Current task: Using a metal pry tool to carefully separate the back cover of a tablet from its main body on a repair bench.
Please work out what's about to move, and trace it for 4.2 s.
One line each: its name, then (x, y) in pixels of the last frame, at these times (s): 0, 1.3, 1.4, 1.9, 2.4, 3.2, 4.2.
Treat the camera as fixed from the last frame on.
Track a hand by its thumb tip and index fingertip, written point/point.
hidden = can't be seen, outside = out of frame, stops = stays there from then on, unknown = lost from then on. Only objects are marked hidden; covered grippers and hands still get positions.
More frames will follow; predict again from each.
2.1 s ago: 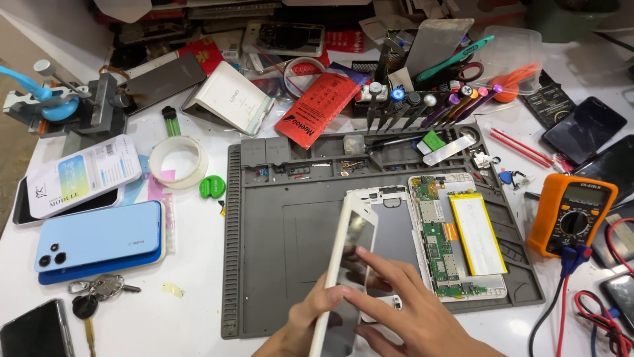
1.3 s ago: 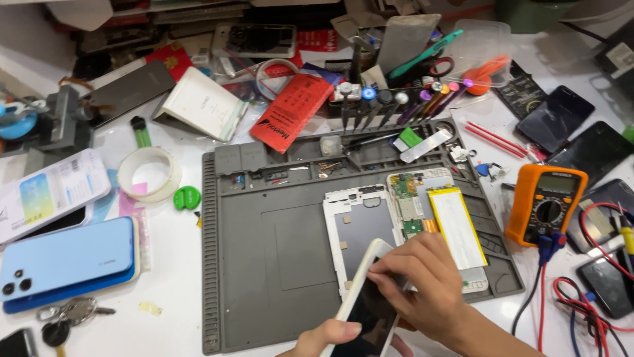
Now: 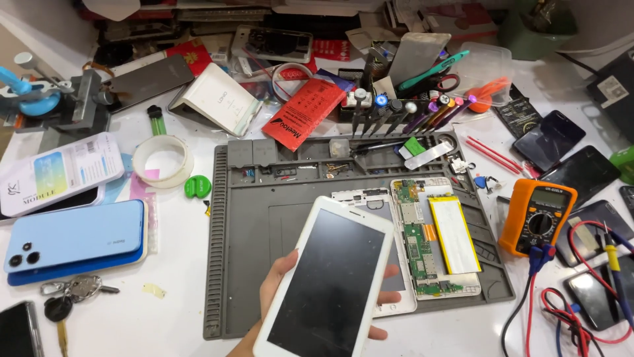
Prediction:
white Advan tablet: (327, 283) (329, 282) (323, 280) (302, 275) (306, 271) (341, 224) (340, 224)
left hand: (302, 252)/(377, 250) (328, 271)/(338, 273) (312, 269)/(342, 263) (283, 260)/(334, 238) (285, 249)/(349, 252) (288, 205)/(375, 208) (298, 208)/(368, 207)
right hand: (613, 189)/(628, 186) (351, 352)/(343, 289) outside/(330, 308) outside/(313, 319) outside/(318, 312) (348, 308)/(344, 271) (338, 298)/(341, 261)

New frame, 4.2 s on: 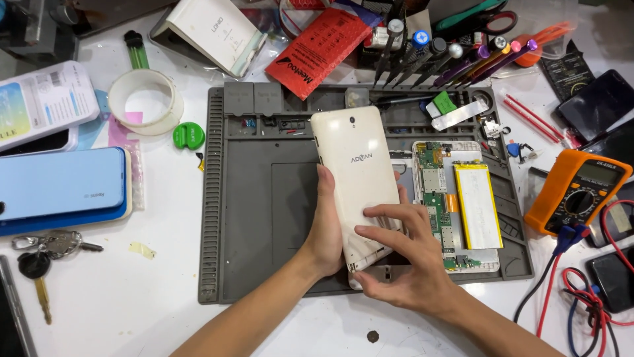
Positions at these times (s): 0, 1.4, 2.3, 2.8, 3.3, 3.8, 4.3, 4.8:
white Advan tablet: (360, 188) (341, 198) (324, 193) (305, 179) (287, 170) (279, 169) (237, 155) (232, 152)
thin antenna cable: hidden hidden hidden hidden (383, 251) (381, 252) (361, 245) (368, 236)
left hand: (312, 166)/(393, 171) (320, 169)/(374, 185) (346, 182)/(345, 176) (368, 213)/(320, 156) (322, 180)/(308, 150) (300, 171)/(305, 149) (241, 156)/(272, 130) (236, 156)/(264, 130)
right hand: (350, 270)/(359, 231) (404, 269)/(408, 268) (408, 262)/(406, 260) (393, 254)/(394, 260) (402, 253)/(396, 260) (407, 254)/(399, 267) (410, 260)/(407, 267) (421, 248)/(417, 254)

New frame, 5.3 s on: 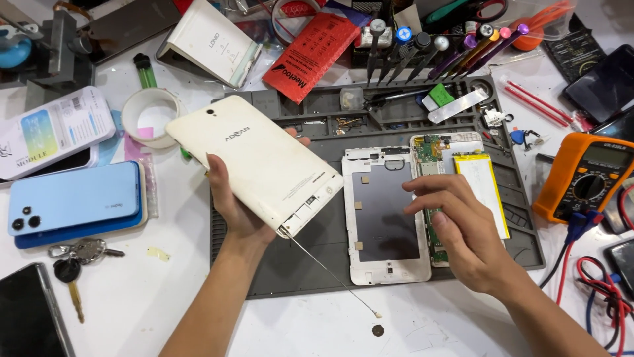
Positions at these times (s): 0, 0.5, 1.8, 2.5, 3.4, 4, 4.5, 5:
white Advan tablet: (256, 164) (254, 158) (276, 160) (276, 163) (277, 164) (280, 165) (276, 162) (223, 164)
thin antenna cable: (332, 274) (328, 257) (355, 263) (363, 267) (365, 268) (365, 271) (367, 263) (337, 205)
left hand: (209, 159)/(262, 121) (213, 156)/(260, 119) (249, 160)/(287, 127) (263, 160)/(301, 136) (271, 163)/(301, 136) (275, 165)/(302, 138) (268, 167)/(291, 133) (224, 165)/(229, 141)
right hand: (439, 214)/(409, 214) (530, 198)/(546, 197) (467, 226)/(460, 214) (439, 265)/(439, 264) (436, 267)/(439, 238) (436, 261)/(433, 237) (460, 237)/(457, 232) (394, 218)/(401, 232)

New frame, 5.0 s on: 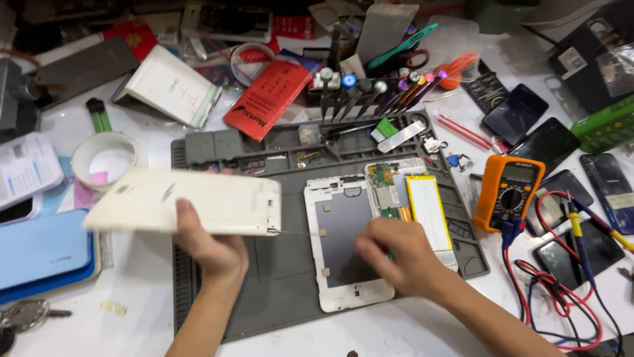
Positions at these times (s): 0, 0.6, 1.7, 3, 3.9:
white Advan tablet: (185, 201) (204, 204) (240, 197) (236, 185) (229, 184)
thin antenna cable: (302, 233) (314, 223) (350, 226) hidden hidden
left hand: (187, 203)/(191, 178) (207, 198)/(182, 178) (272, 212)/(237, 164) (223, 184)/(211, 168) (221, 184)/(206, 169)
right hand: (355, 241)/(363, 253) (407, 212)/(393, 218) (388, 224)/(381, 222) (397, 212)/(389, 192) (384, 239)/(389, 190)

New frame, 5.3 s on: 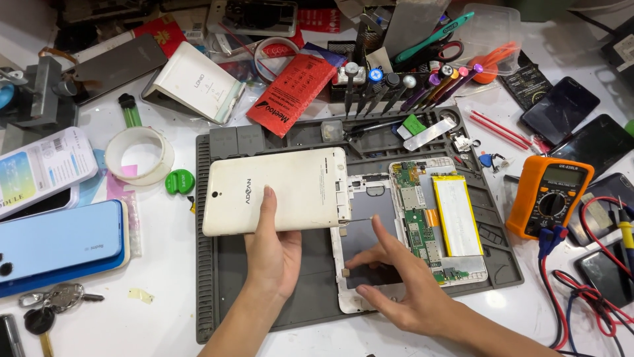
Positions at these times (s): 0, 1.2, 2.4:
white Advan tablet: (276, 191) (313, 203) (315, 209)
left hand: (268, 190)/(258, 177) (289, 194)/(300, 175) (308, 206)/(323, 189)
right hand: (361, 286)/(374, 219) (379, 268)/(384, 235) (398, 259)/(388, 247)

